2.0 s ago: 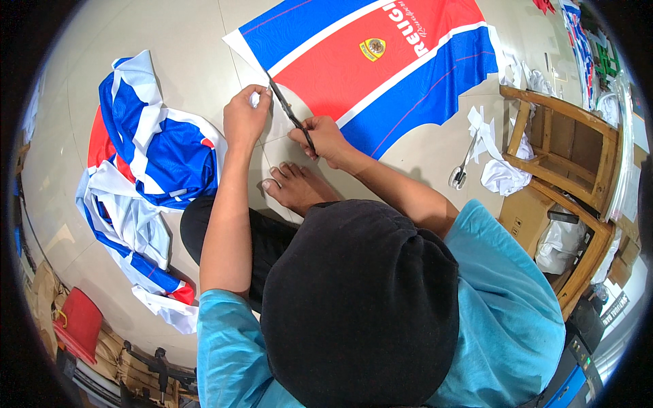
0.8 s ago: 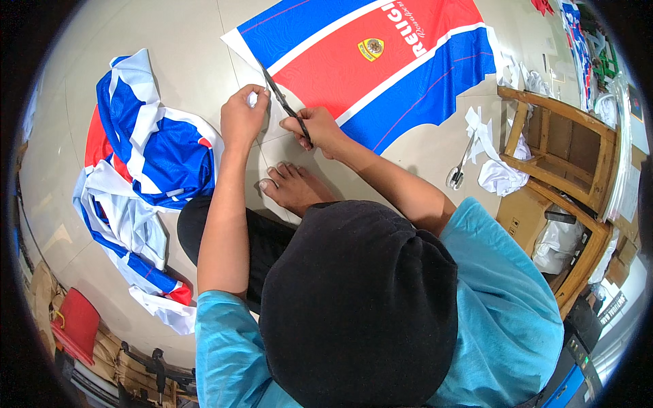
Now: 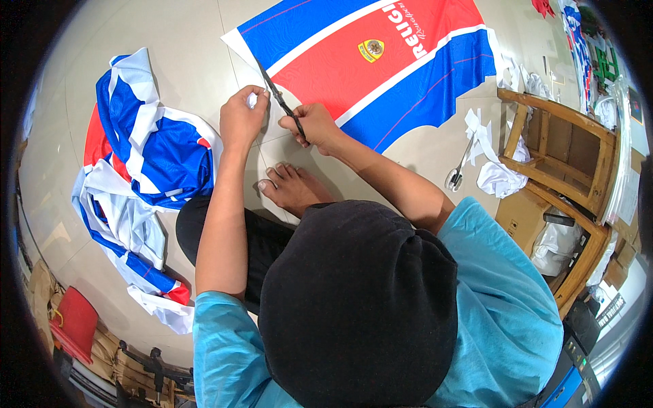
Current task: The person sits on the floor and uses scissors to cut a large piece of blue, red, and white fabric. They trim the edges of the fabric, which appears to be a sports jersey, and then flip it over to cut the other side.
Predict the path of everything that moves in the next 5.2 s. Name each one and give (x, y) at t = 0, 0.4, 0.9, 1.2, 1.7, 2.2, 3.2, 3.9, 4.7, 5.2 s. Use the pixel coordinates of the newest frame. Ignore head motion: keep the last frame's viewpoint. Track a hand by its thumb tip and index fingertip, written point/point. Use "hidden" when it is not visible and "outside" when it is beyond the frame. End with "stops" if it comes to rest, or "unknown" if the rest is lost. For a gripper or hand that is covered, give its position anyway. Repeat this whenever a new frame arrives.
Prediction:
black tailor's scissors: (279, 97) (277, 96) (272, 87) (271, 87) (271, 83) (271, 82) (264, 74) (263, 71) stops
right hand: (281, 123)/(292, 128) (279, 120)/(293, 126) (271, 106)/(286, 115) (272, 105)/(287, 114) (269, 102)/(285, 110) (272, 104)/(285, 110) (265, 95)/(282, 99) (263, 93)/(279, 96) (261, 84)/(270, 91) (263, 88)/(276, 91)

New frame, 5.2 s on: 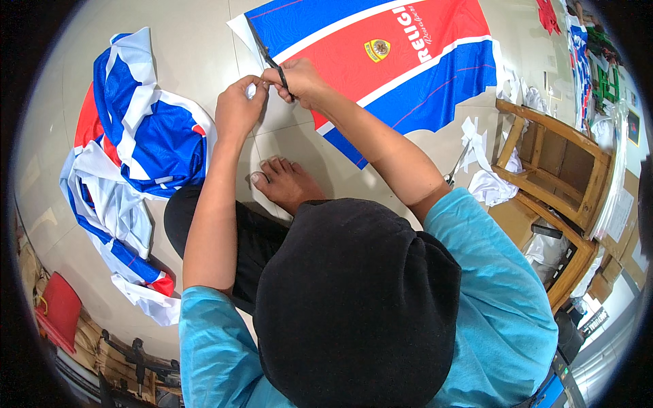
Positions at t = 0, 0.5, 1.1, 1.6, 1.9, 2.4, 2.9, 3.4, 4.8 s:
black tailor's scissors: (267, 58) (265, 52) (268, 66) (268, 132) (285, 148) stops
blue and red RELIGI jersey panel: (387, 55) (387, 55) (398, 47) (398, 47) (398, 47) (397, 38) (340, 32) (313, 32) (301, 48)
white fabric offcut strip: (252, 81) (252, 81) (227, 63) (230, 85) (333, 105) (489, 131) hidden hidden hidden
left hand: (265, 84)/(260, 85) (265, 85)/(260, 87) (222, 70)/(220, 68) (248, 67)/(248, 87) (331, 111)/(327, 107) (334, 125)/(333, 104) (191, 89)/(177, 85) (190, 82)/(189, 92) (197, 80)/(174, 82)
right hand: (265, 78)/(277, 82) (262, 71)/(276, 75) (265, 89)/(279, 97) (284, 153)/(290, 140) (311, 147)/(302, 125) (473, 128)/(467, 125) (407, 108)/(431, 105) (409, 100)/(414, 98) (401, 67)/(414, 64)

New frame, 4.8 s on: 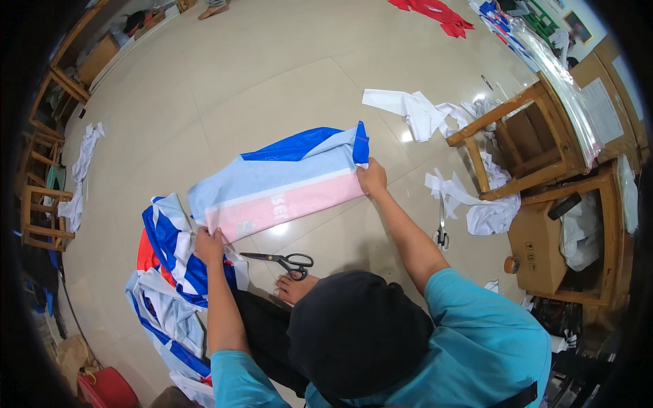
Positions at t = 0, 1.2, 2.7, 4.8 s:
blue and red RELIGI jersey panel: (281, 189) (346, 45) (347, 36) (347, 36)
blue and white IRFAN 14 jersey fabric sheet: (179, 250) (182, 249) (203, 254) (353, 139)
left hand: (221, 228)/(206, 230) (211, 240)/(196, 232) (303, 230)/(285, 210) (294, 154)/(292, 138)
right hand: (359, 169)/(369, 160) (325, 89)/(329, 84) (333, 169)/(318, 168) unknown

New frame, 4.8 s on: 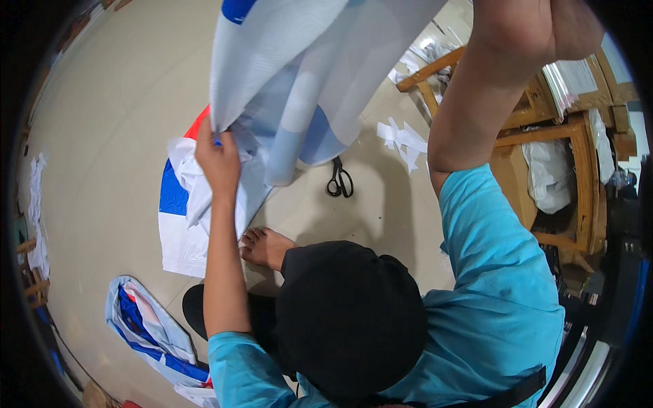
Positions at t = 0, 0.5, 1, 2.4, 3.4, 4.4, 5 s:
blue and white IRFAN 14 jersey fabric sheet: (281, 102) (194, 107) (58, 156) (196, 179) (173, 237) (174, 307) (154, 264)
left hand: (223, 130)/(217, 113) (45, 179)/(39, 170) unknown

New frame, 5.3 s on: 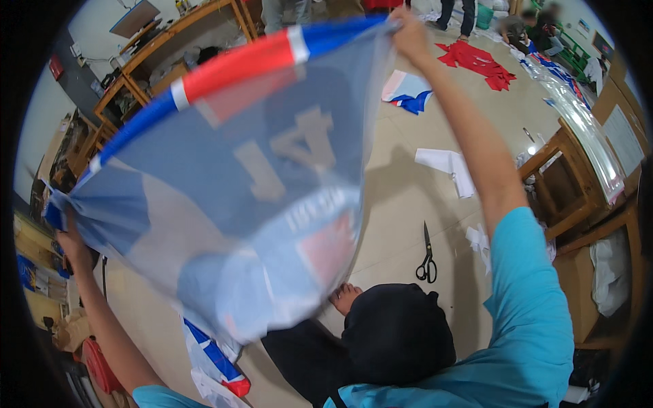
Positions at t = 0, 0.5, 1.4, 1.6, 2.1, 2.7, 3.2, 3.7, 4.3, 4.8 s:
black tailor's scissors: (428, 253) (428, 253) (428, 253) (428, 253) (428, 253) (428, 253) (427, 259) (433, 269) (369, 298) (358, 294)
blue and white IRFAN 14 jersey fabric sheet: (250, 184) (320, 188) (334, 189) (339, 188) (337, 204) (343, 210) (343, 211) (343, 219) (343, 219) (338, 227)
left hand: (70, 210)/(67, 207) (159, 292)/(160, 281) (263, 273)/(255, 268) (270, 270)/(263, 273) (250, 282)/(250, 283) (262, 296)/(256, 295) (258, 285)/(246, 281) (322, 277)/(318, 277) (334, 293)/(339, 294) (347, 286)/(354, 289)
right hand: (394, 30)/(391, 20) (511, 113)/(510, 100) (451, 221)/(457, 216) (431, 260)/(440, 252) (423, 239)/(420, 227) (432, 240)/(432, 236) (437, 280)/(444, 272) (438, 282)/(441, 281) (378, 315)/(382, 329) (366, 315)/(373, 327)

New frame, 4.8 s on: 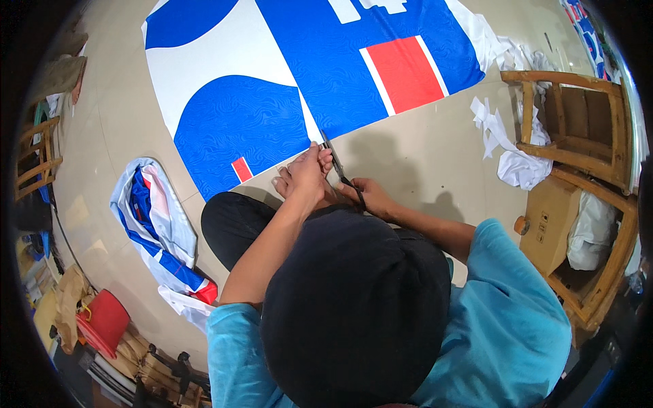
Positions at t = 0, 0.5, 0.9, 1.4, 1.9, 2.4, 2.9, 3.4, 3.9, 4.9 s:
black tailor's scissors: (339, 170) (337, 169) (338, 169) (338, 168) (338, 168) (338, 168) (333, 155) (333, 153) (332, 153) (329, 143)
blue and white IRFAN 14 jersey fabric sheet: (309, 63) (307, 67) (302, 69) (300, 71) (300, 72) (299, 72) (296, 72) stops
right hand: (339, 186)/(347, 200) (335, 184)/(343, 197) (334, 185)/(344, 196) (334, 185)/(344, 196) (336, 187)/(345, 195) (336, 186)/(345, 195) (330, 171)/(342, 185) (329, 170)/(342, 181) (329, 172)/(343, 180) (322, 154)/(336, 166)

